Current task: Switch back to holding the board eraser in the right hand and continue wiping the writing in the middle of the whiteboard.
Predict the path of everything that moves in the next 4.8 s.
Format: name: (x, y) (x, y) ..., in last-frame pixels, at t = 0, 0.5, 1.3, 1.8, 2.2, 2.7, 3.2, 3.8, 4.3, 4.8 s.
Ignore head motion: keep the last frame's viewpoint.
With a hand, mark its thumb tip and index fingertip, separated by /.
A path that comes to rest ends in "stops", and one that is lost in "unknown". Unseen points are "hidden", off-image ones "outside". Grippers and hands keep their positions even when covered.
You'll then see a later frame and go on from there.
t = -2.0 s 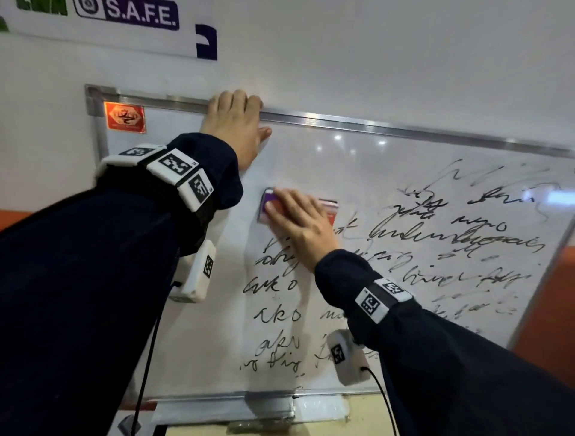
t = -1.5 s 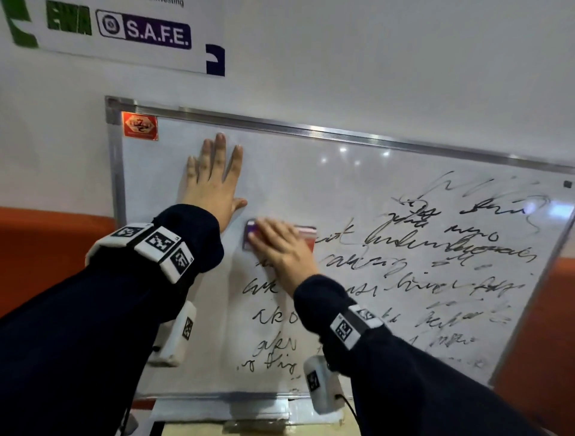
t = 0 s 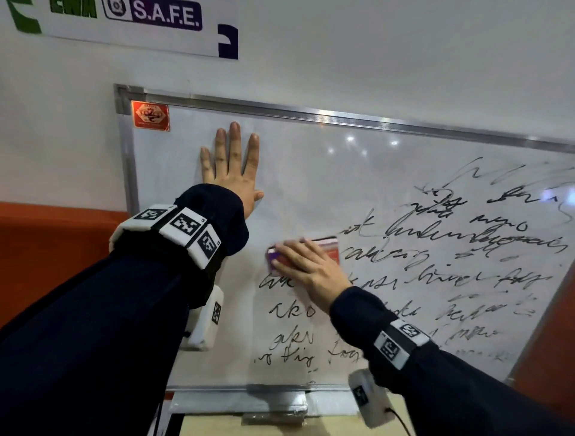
purple and orange board eraser: (303, 255) (329, 242) (364, 202) (364, 219) (359, 227) (333, 221) (321, 233) (342, 221) (339, 217) (347, 228)
right hand: (302, 263)/(284, 248) (315, 245)/(303, 235) (351, 214)/(350, 186) (361, 226)/(366, 204) (356, 232)/(347, 212) (325, 233)/(315, 214) (315, 235)/(311, 217) (331, 242)/(333, 206) (330, 242)/(333, 204) (328, 245)/(334, 216)

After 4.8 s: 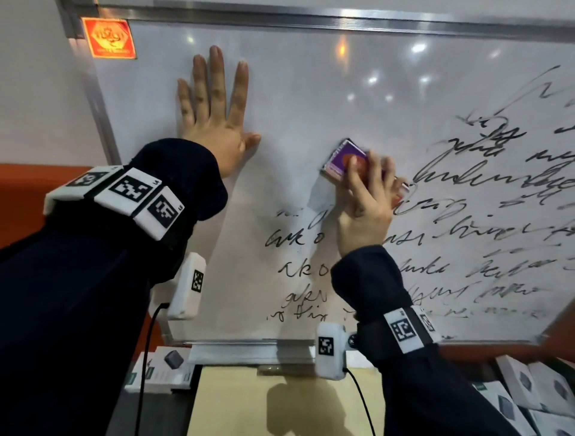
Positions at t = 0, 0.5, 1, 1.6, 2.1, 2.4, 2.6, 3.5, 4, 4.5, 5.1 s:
purple and orange board eraser: (365, 174) (352, 189) (341, 188) (297, 218) (336, 228) (335, 214) (354, 223) (313, 234) (315, 229) (310, 243) (321, 228)
right hand: (341, 196)/(348, 160) (340, 212)/(338, 179) (326, 208)/(315, 183) (306, 228)/(284, 211) (335, 235)/(317, 220) (331, 228)/(315, 211) (352, 233)/(342, 209) (310, 243)/(295, 226) (313, 228)/(306, 215) (304, 248)/(292, 229) (318, 240)/(299, 222)

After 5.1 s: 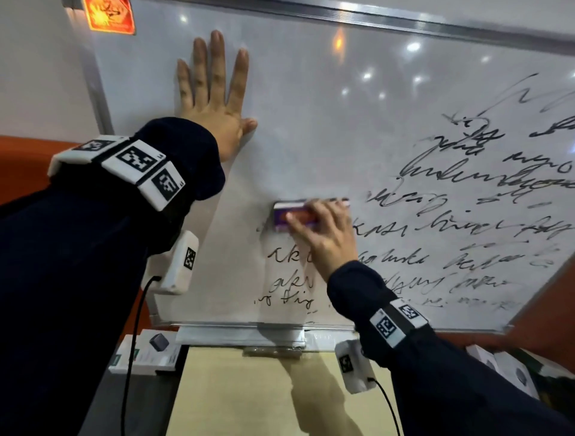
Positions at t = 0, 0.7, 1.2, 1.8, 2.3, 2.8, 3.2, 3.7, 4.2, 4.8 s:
purple and orange board eraser: (311, 215) (300, 193) (289, 196) (297, 226) (303, 216) (317, 222) (304, 249) (298, 247) (296, 234) (309, 228)
left hand: (256, 118)/(239, 50) (256, 116)/(238, 48) (256, 118)/(238, 50) (257, 116)/(238, 48) (256, 119)/(240, 52) (247, 184)/(226, 136) (257, 201)/(236, 156) stops
right hand: (307, 226)/(291, 208) (289, 217)/(273, 199) (286, 207)/(268, 192) (297, 233)/(281, 220) (295, 229)/(287, 214) (309, 230)/(305, 210) (296, 258)/(295, 240) (291, 253)/(298, 233) (298, 246)/(298, 222) (309, 241)/(314, 216)

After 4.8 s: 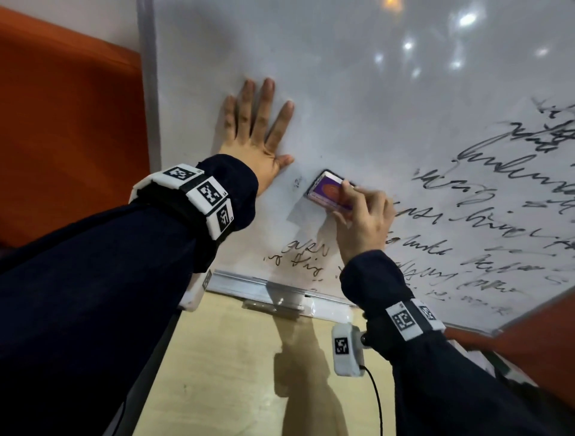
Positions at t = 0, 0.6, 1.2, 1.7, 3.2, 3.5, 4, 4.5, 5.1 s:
purple and orange board eraser: (341, 196) (313, 224) (313, 245) (316, 249) (310, 248) (278, 258) (276, 258) (280, 247) (284, 243)
right hand: (337, 210)/(350, 184) (309, 236)/(316, 211) (311, 260)/(314, 232) (316, 256)/(323, 232) (306, 256)/(309, 237) (286, 272)/(277, 252) (283, 270)/(272, 249) (281, 260)/(273, 242) (289, 258)/(282, 235)

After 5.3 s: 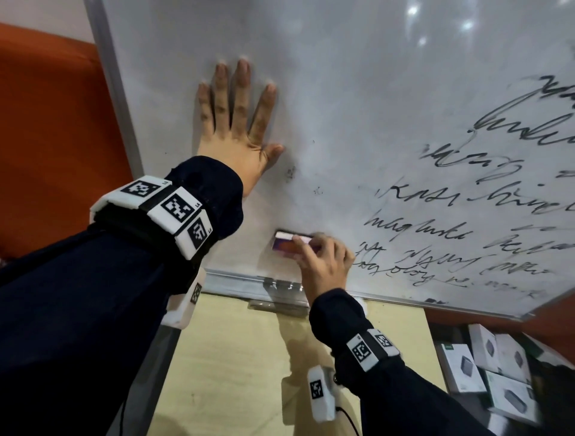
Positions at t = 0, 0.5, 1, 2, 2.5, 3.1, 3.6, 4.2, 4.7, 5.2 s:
purple and orange board eraser: (305, 247) (310, 243) (313, 266) (302, 268) (334, 187) outside outside outside (513, 31) (537, 41)
left hand: (285, 143)/(264, 85) (284, 143)/(263, 84) (284, 141)/(264, 84) (286, 144)/(265, 83) (274, 146)/(270, 82) outside outside outside outside outside
right hand: (300, 253)/(301, 232) (303, 251)/(305, 231) (311, 268)/(309, 250) (295, 286)/(297, 258) (325, 201)/(342, 171) outside (420, 28)/outside outside (472, 58)/outside (499, 95)/(561, 27)

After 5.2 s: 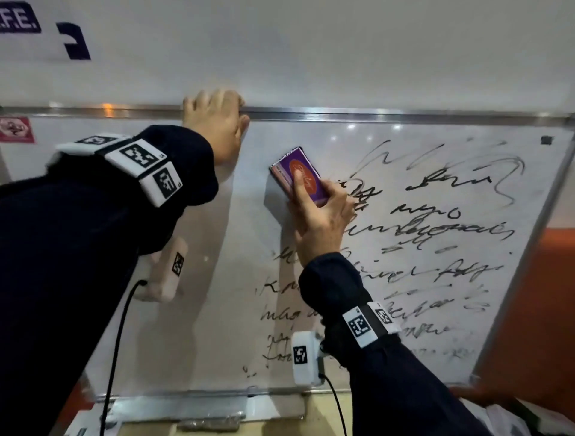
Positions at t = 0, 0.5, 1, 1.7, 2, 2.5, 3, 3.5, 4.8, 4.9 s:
purple and orange board eraser: (303, 182) (318, 206) (304, 214) (316, 223) (309, 263) (304, 242) (294, 233) (297, 246) (282, 265) (287, 275)
left hand: (244, 116)/(236, 107) (243, 115)/(235, 105) (242, 114)/(235, 102) (242, 115)/(235, 101) (243, 114)/(236, 102) (241, 115)/(235, 101) (240, 113)/(227, 102) (254, 193)/(250, 151) (259, 196)/(250, 156) (260, 196)/(250, 156)
right hand: (302, 212)/(307, 175) (297, 217)/(321, 193) (291, 232)/(306, 208) (302, 237)/(317, 216) (300, 271)/(311, 249) (305, 267)/(304, 235) (297, 266)/(291, 234) (300, 272)/(297, 240) (279, 286)/(288, 267) (284, 291)/(294, 268)

